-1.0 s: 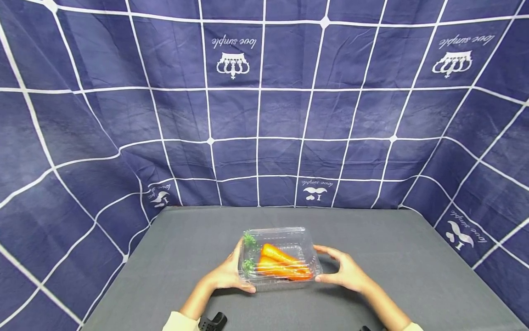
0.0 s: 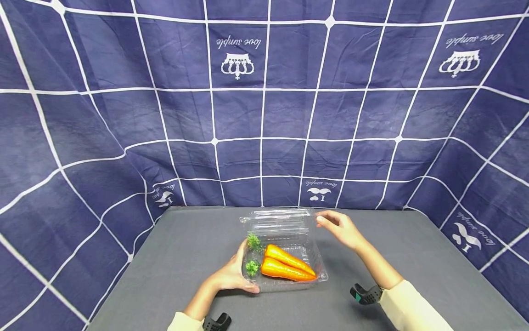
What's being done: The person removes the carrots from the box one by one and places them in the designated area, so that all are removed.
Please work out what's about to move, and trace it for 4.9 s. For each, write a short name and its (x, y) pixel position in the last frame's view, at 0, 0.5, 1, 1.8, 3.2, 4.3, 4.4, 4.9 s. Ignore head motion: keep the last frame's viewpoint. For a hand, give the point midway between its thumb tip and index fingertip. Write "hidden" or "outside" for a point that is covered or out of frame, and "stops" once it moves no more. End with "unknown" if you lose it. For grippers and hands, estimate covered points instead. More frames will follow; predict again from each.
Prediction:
orange carrot with green top: (284, 257) (284, 257) (284, 257) (284, 257) (284, 257) (284, 255) (285, 253) (291, 241)
right hand: (315, 221) (312, 211) (308, 217) (305, 229) (278, 246) (277, 258) (277, 255) (285, 237)

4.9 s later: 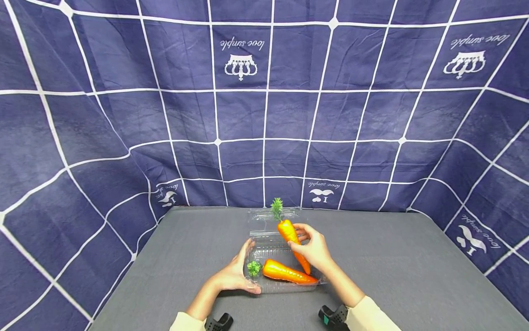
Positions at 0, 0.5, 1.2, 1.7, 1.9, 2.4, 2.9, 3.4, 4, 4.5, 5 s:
orange carrot with green top: (293, 242) (307, 238) (329, 241) (335, 247) (334, 250) (333, 254) (332, 255) (334, 256) (342, 255) stops
right hand: (288, 238) (306, 230) (330, 233) (335, 240) (335, 244) (332, 249) (332, 251) (336, 246) (308, 239) (288, 246) (275, 266)

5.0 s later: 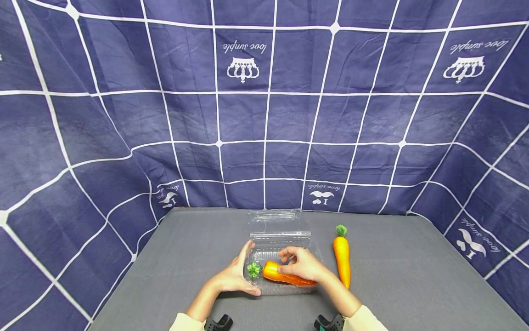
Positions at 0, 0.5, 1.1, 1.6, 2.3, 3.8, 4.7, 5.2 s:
orange carrot with green top: (286, 275) (286, 275) (286, 273) (289, 259) (302, 247) (355, 252) (374, 257) (378, 262)
right hand: (275, 267) (275, 277) (276, 276) (281, 257) (297, 240) (357, 243) (376, 251) (379, 255)

